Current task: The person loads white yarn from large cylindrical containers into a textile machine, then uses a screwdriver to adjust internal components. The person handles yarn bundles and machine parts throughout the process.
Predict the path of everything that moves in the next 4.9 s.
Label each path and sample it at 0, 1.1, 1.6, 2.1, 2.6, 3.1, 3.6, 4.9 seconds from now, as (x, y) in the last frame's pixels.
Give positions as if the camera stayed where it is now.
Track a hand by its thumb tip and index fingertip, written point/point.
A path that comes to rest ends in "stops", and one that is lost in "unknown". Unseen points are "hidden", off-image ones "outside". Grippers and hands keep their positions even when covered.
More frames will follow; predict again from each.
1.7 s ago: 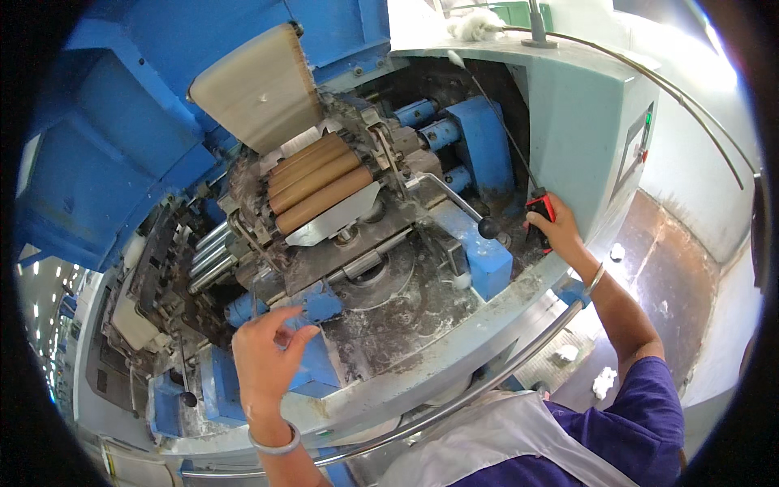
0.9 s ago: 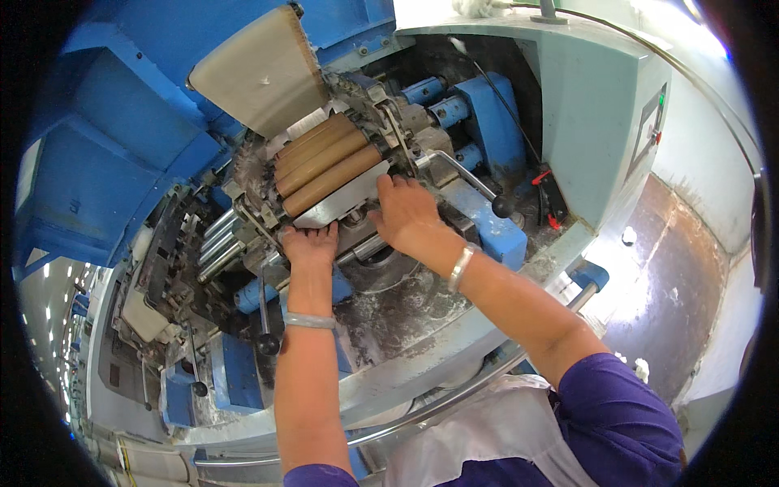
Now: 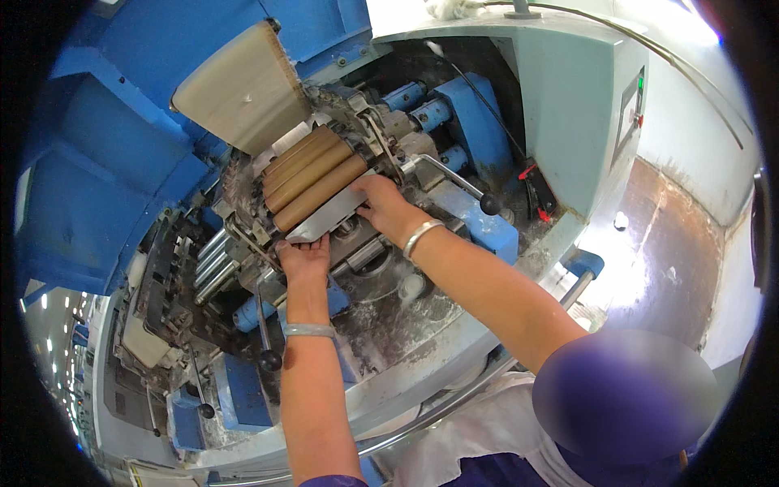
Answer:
shiny metal guide plate: (330, 212) (409, 330) stops
left hand: (276, 239)/(296, 222) (404, 259)/(401, 252) (416, 250)/(413, 251) (413, 234)/(418, 224) (407, 217)/(408, 216) (455, 221)/(441, 206) (366, 436)/(363, 422) (287, 381)/(284, 368)
right hand: (354, 184)/(357, 181) (456, 316)/(458, 307) (423, 232)/(418, 200) (444, 251)/(437, 219) (431, 209)/(441, 183) (430, 215)/(435, 173) (512, 321)/(521, 317) (514, 348)/(529, 342)

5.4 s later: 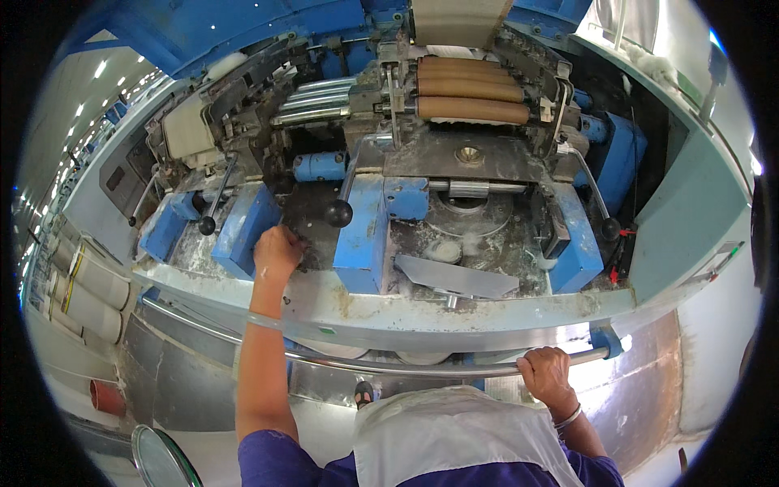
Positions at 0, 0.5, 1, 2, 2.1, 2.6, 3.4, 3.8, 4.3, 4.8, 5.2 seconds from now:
small thin metal pick: hidden (290, 226) (481, 287) hidden hidden hidden hidden hidden hidden hidden hidden
white cotton fiber bundle: hidden hidden hidden (442, 135) (442, 135) (442, 135) (468, 118) (480, 116) (480, 118) (479, 110) (488, 113)
left hand: (302, 244)/(292, 244) (290, 234)/(284, 231) (466, 310)/(470, 293) (371, 362)/(354, 367) (374, 365)/(354, 362) (372, 364)/(355, 362) (366, 363)/(352, 364) stops
right hand: (518, 360)/(529, 368) (513, 365)/(517, 360) (467, 318)/(465, 289) (513, 179)/(488, 148) (491, 164)/(465, 140) (482, 133)/(460, 111) (515, 139)/(492, 115) (540, 147)/(520, 120) (522, 153)/(504, 127) (506, 139)/(488, 116) (541, 154)/(542, 153)

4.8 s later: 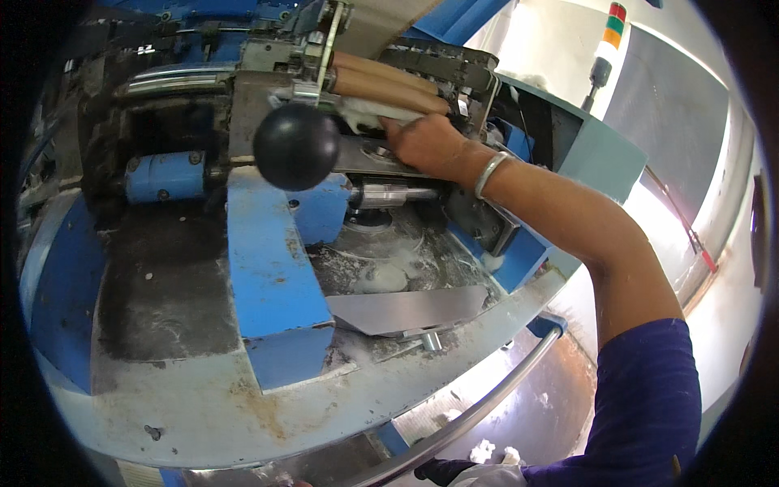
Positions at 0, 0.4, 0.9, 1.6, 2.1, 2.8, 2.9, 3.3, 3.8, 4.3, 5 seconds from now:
white cotton fiber bundle: (371, 114) (380, 119) (370, 111) (398, 126) (401, 124) (393, 124) (391, 123) (384, 127) (398, 125) (398, 125) (359, 129)
left hand: (334, 485)/outside (334, 485)/outside (329, 486)/outside (336, 485)/outside (336, 484)/outside (336, 483)/outside (337, 483)/outside (333, 482)/outside (315, 479)/outside (302, 481)/outside (299, 480)/outside
right hand: (407, 142)/(387, 117) (442, 159)/(440, 159) (389, 140)/(368, 113) (457, 177)/(445, 157) (462, 159)/(450, 144) (443, 164)/(442, 167) (442, 162)/(442, 166) (445, 165)/(440, 153) (292, 370)/(241, 331) (177, 382)/(170, 360) (385, 133)/(386, 132)

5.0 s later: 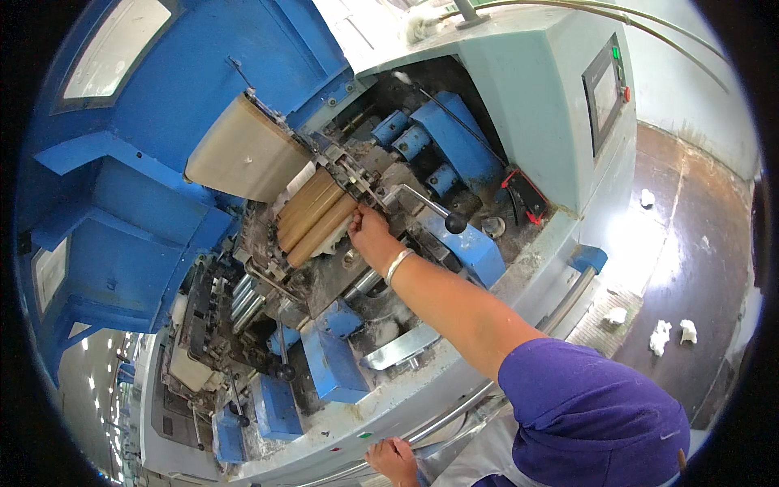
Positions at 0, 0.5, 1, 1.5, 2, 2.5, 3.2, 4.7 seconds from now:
left hand: (401, 437)/(401, 444) (404, 436)/(401, 441) (403, 437)/(401, 443) (399, 437)/(401, 445) (401, 437)/(400, 443) (399, 437)/(400, 441) (358, 450)/(327, 454) (362, 456)/(337, 452)
right hand: (361, 205)/(359, 207) (326, 327)/(340, 330) (359, 203)/(355, 206) (343, 230)/(340, 233) (353, 212)/(351, 212) (347, 259)/(349, 250) (355, 213)/(355, 209) (339, 238)/(347, 240)

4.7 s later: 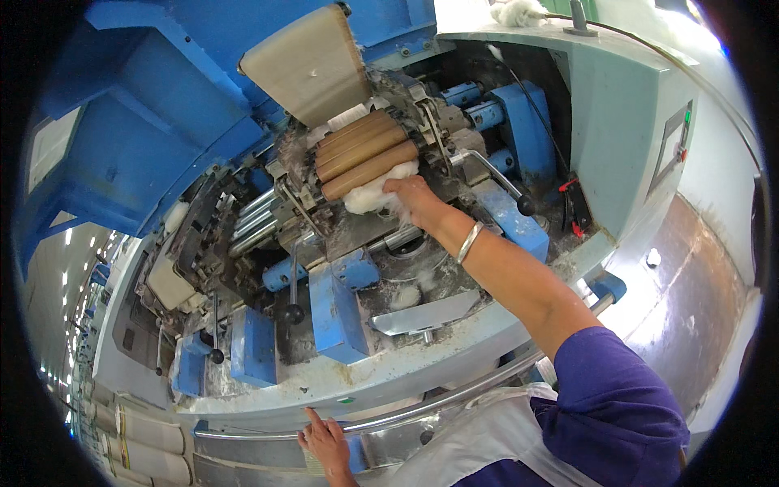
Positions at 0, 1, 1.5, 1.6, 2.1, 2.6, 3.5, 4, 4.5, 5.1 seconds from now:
red and black lint picker tool with long shaft: (575, 201) (575, 201) (575, 201) (575, 201) (575, 201) (575, 201) (575, 201) (575, 201) (572, 201) (565, 219)
white cotton fiber bundle: (379, 194) (422, 323) (414, 319) (405, 339) (581, 317) (533, 388) (529, 388) (543, 381) stops
small wisp of white fiber: hidden hidden hidden hidden (373, 184) (373, 184) (390, 172) (400, 168) (391, 172) (399, 217)
left hand: (330, 421)/(304, 411) (425, 363)/(407, 342) (419, 351)/(398, 335) (410, 349)/(389, 332) (366, 237)/(380, 234) (390, 175)/(397, 173) (397, 166)/(401, 167) (400, 174)/(401, 174) (396, 165)/(398, 168) (387, 228)/(388, 223)
right hand: (381, 185)/(387, 189) (411, 205)/(421, 191) (329, 244)/(330, 250) (354, 316)/(343, 304) (568, 304)/(567, 284) (542, 396)/(541, 394) (546, 407)/(531, 399) (587, 347)/(577, 332) (572, 225)/(587, 197) (565, 230)/(567, 216)

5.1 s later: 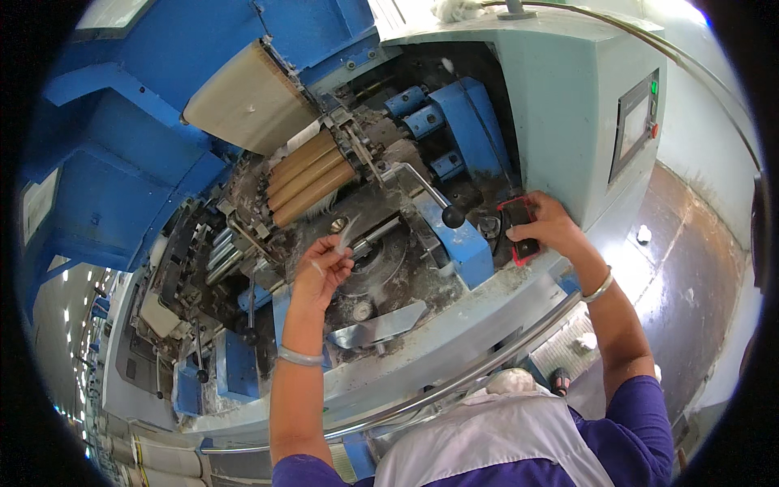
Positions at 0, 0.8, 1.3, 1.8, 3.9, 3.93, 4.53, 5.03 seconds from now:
red and black lint picker tool with long shaft: (516, 219) (551, 360) (492, 346) (449, 337) (473, 298) (475, 300) (456, 300) (491, 282)
small wisp of white fiber: (344, 236) (343, 191) (312, 225) (318, 296) (292, 233) (293, 234) (289, 238) (288, 239)
left hand: (336, 248)/(337, 242) (343, 181)/(350, 182) (301, 224)/(301, 223) (309, 287)/(309, 282) (281, 214)/(287, 208) stops
right hand: (516, 230)/(520, 214) (547, 389)/(529, 384) (480, 352)/(467, 353) (436, 334)/(423, 338) (450, 305)/(455, 316) (453, 306)/(458, 318) (434, 303)/(439, 315) (476, 297)/(483, 306)

